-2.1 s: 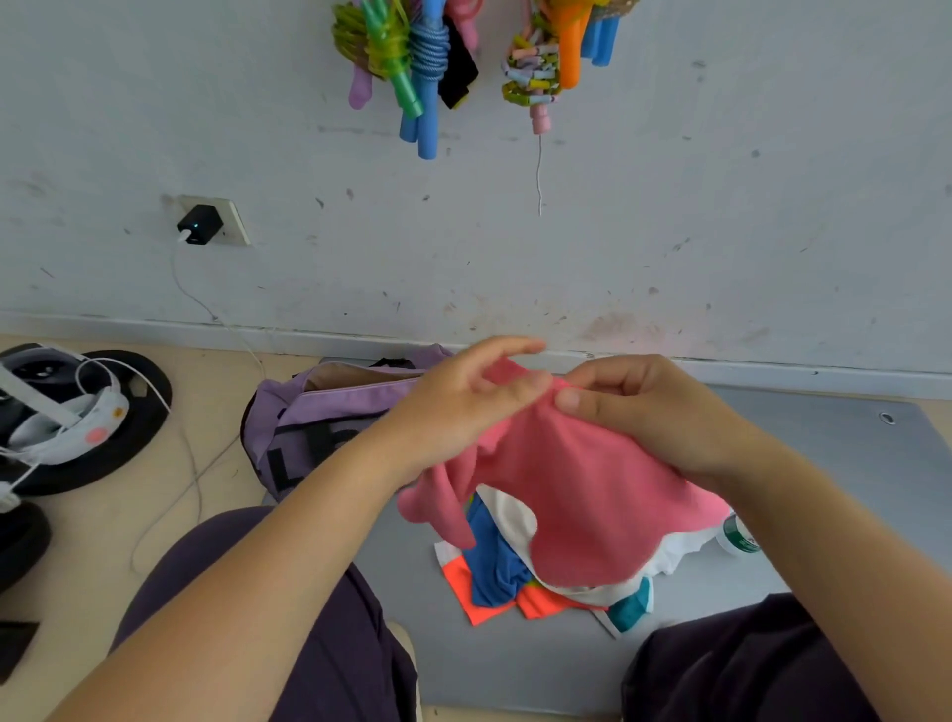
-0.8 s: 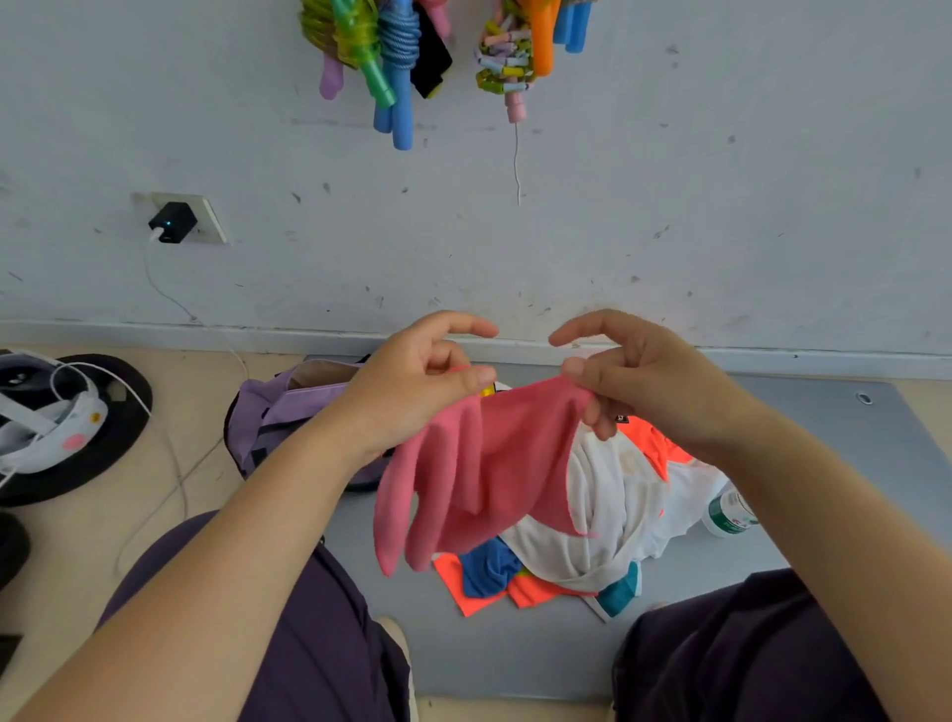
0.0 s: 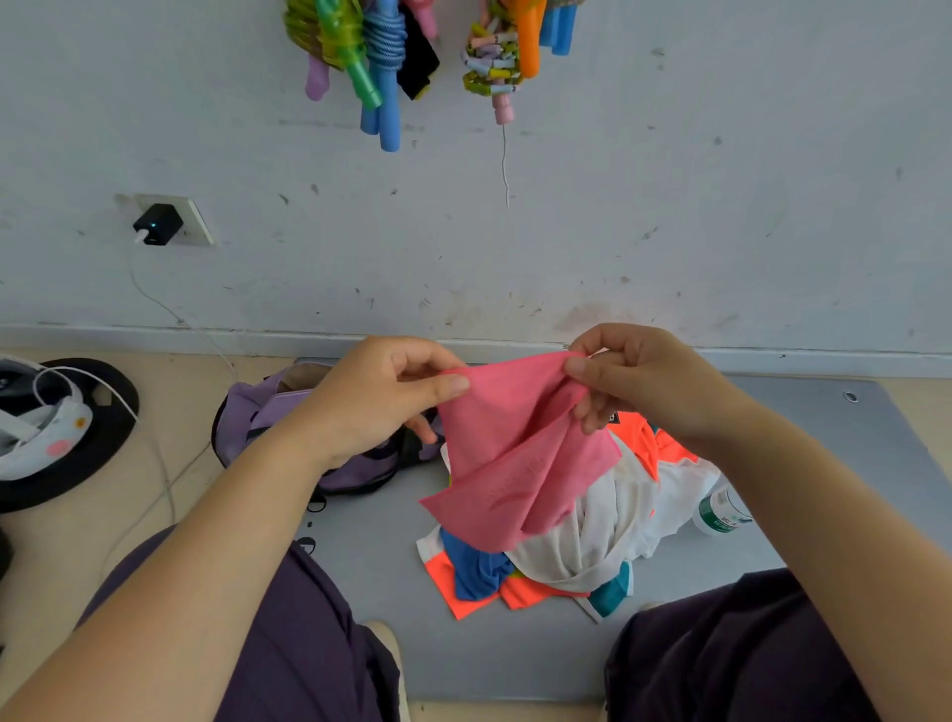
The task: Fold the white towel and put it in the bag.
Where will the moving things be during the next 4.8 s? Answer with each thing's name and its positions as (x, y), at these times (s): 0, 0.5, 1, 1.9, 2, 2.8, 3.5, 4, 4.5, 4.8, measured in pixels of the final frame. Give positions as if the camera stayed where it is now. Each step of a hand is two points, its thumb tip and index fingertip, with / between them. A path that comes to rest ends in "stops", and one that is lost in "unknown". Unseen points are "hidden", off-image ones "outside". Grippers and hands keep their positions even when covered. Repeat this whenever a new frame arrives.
pink towel: (518, 450) (479, 475) (509, 470) (517, 479) (519, 469) (536, 494) (519, 450) (522, 418) (509, 411) (504, 454)
left hand: (465, 382)/(469, 385) (475, 365)/(475, 365) (483, 368)/(485, 374) (524, 391)/(537, 373) (527, 398)/(537, 378) (498, 439)/(497, 409) (407, 355)/(414, 353) (416, 379)/(420, 360) (371, 310)/(363, 332) (433, 354)/(427, 362)
right hand: (566, 366)/(568, 374) (546, 401)/(532, 396) (536, 432)/(534, 431) (526, 380)/(546, 382) (525, 384)/(549, 378) (536, 408)/(543, 414) (620, 396)/(622, 386) (648, 349)/(642, 345) (629, 345)/(647, 366) (576, 419)/(568, 417)

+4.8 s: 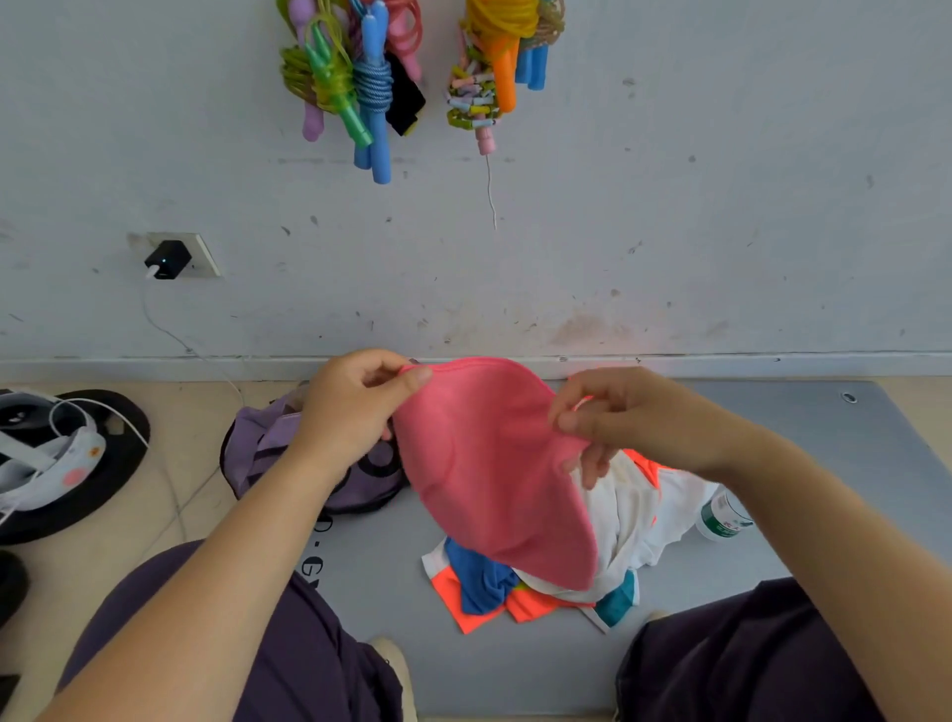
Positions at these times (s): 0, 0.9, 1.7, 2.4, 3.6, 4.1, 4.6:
pink towel: (494, 462) (512, 496) (522, 439) (508, 458) (500, 404) (511, 413) (501, 411)
left hand: (425, 370)/(420, 378) (515, 440)/(518, 423) (455, 393)/(458, 389) (504, 414)/(516, 400) (450, 378)/(451, 346) (453, 356)/(451, 365) (473, 376)/(483, 368)
right hand: (560, 425)/(552, 423) (512, 436)/(536, 425) (581, 383)/(580, 380) (595, 314)/(580, 340) (558, 386)/(548, 360) (571, 343)/(564, 360) (542, 400)/(547, 344)

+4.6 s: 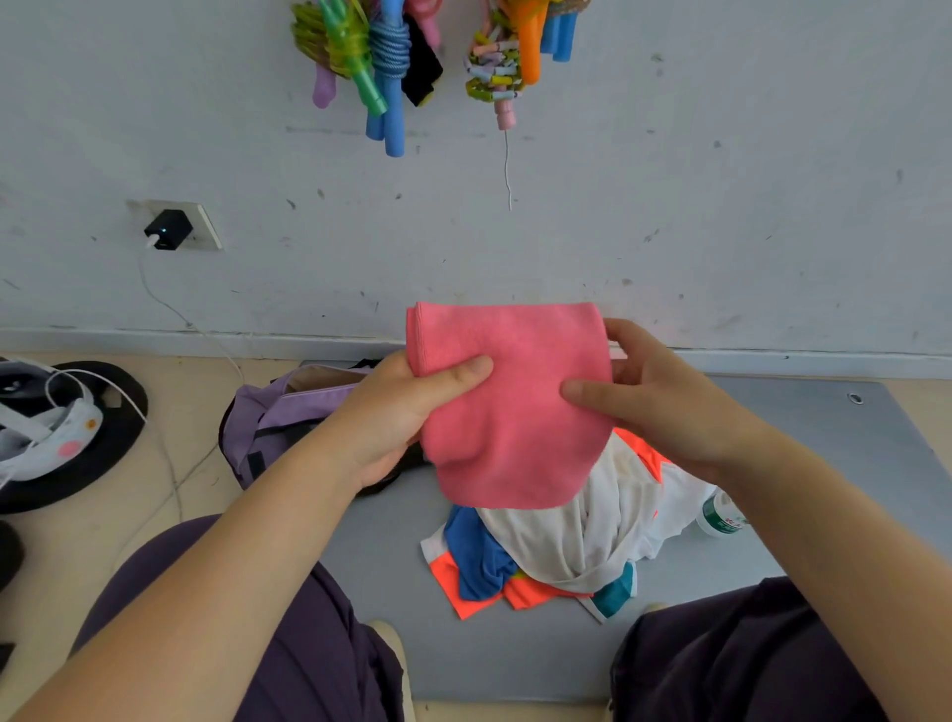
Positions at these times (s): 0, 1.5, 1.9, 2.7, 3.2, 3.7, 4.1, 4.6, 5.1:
pink towel: (516, 399) (480, 361) (499, 384) (366, 319) (366, 397) (365, 408) (364, 416) (346, 404) (346, 404)
purple duffel bag: (312, 423) (312, 423) (312, 423) (339, 416) (342, 426) (346, 430) (345, 421) (348, 424) (332, 434)
left hand: (491, 361)/(499, 353) (481, 322)/(505, 345) (495, 333)/(506, 336) (336, 400)/(321, 394) (326, 420)/(292, 386) (331, 421)/(308, 410) (336, 413)/(297, 379) (335, 418)/(309, 402) (429, 428)/(421, 432)
right hand: (560, 389)/(565, 331) (487, 441)/(499, 404) (516, 362)/(492, 368) (368, 324)/(376, 307) (375, 380)/(370, 381) unknown

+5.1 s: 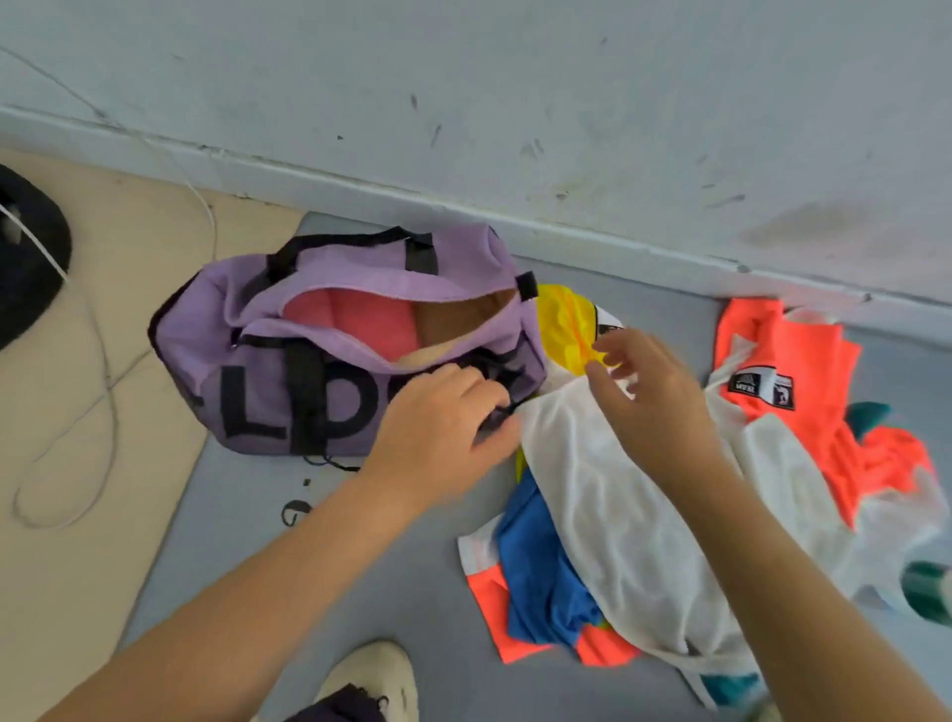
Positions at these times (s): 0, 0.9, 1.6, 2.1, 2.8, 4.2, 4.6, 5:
white towel: (654, 529) (730, 455) hidden outside outside outside (682, 697) outside
left hand: (519, 413)/(498, 405) (831, 450)/(909, 380) unknown
right hand: (588, 368)/(593, 350) outside unknown

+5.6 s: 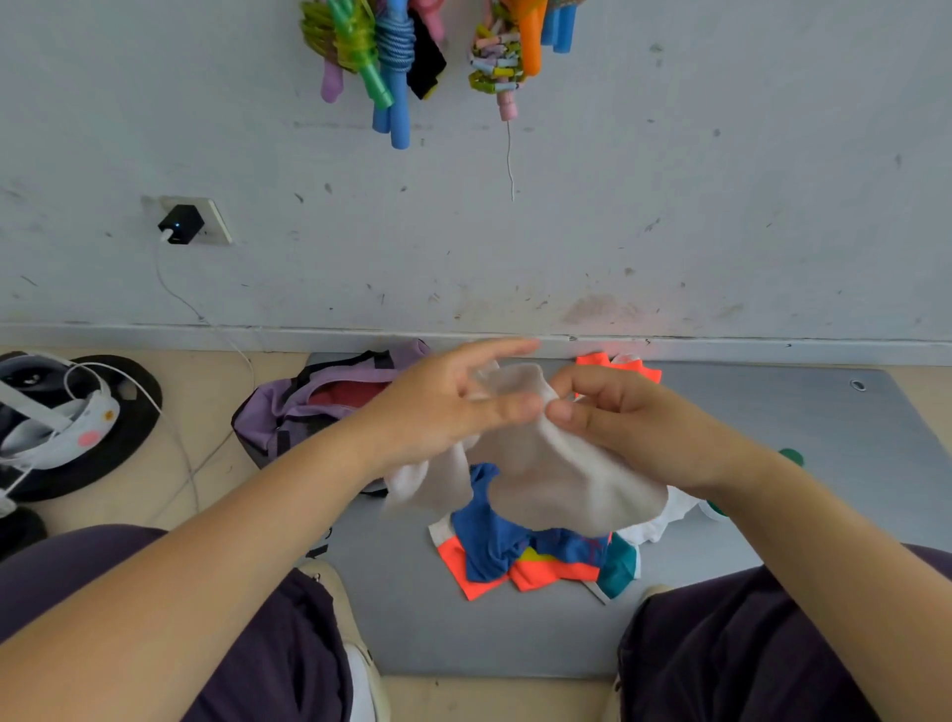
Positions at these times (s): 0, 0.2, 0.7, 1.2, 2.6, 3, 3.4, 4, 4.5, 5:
white towel: (538, 464) (529, 478) (524, 456) (559, 515) (548, 488) (533, 477) (541, 488) (535, 458) (492, 423) (506, 398)
left hand: (544, 400)/(546, 357) (549, 398)/(520, 419) (497, 396)/(510, 347) (506, 412)/(507, 411) (528, 375)/(539, 385) (531, 382)/(546, 397) (543, 413)/(554, 405) (472, 376)/(471, 371) (408, 299)/(410, 303) (392, 337)/(390, 341)
right hand: (549, 404)/(537, 423) (548, 409)/(539, 421) (570, 379)/(565, 358) (561, 395)/(566, 408) (540, 385)/(549, 390) (540, 394)/(561, 390) (542, 397)/(554, 379) (557, 398)/(572, 405) (588, 401)/(598, 391) (634, 367)/(631, 362)

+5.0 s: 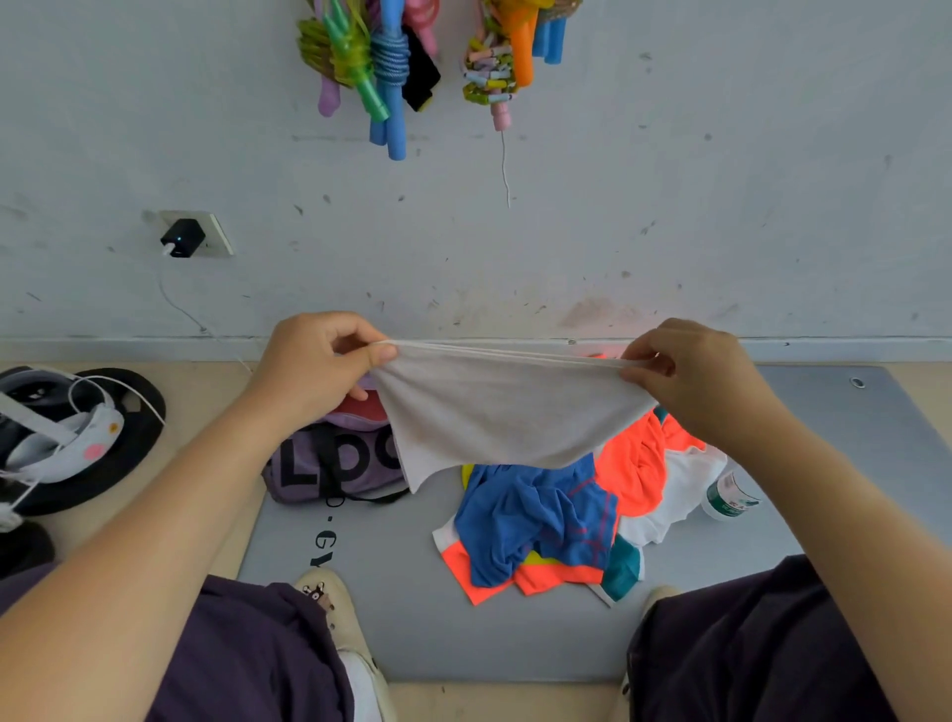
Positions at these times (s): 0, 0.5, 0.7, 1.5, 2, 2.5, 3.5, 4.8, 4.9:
white towel: (506, 402) (514, 414) (509, 410) (510, 433) (505, 510) (531, 473) (531, 425) (540, 394) (553, 425)
left hand: (392, 344)/(391, 348) (385, 340)/(392, 348) (376, 332)/(382, 341) (395, 332)/(389, 346) (510, 387)/(518, 392) (553, 412)/(554, 393) (466, 371)/(473, 370) (500, 350)/(512, 355) (500, 345)/(514, 357)
right hand: (631, 369)/(628, 364) (633, 344)/(639, 350) (621, 353)/(655, 366) (602, 376)/(616, 368) (535, 412)/(533, 410) (550, 391)/(561, 390) (593, 375)/(607, 375) (600, 341)/(576, 343) (618, 307)/(593, 347)

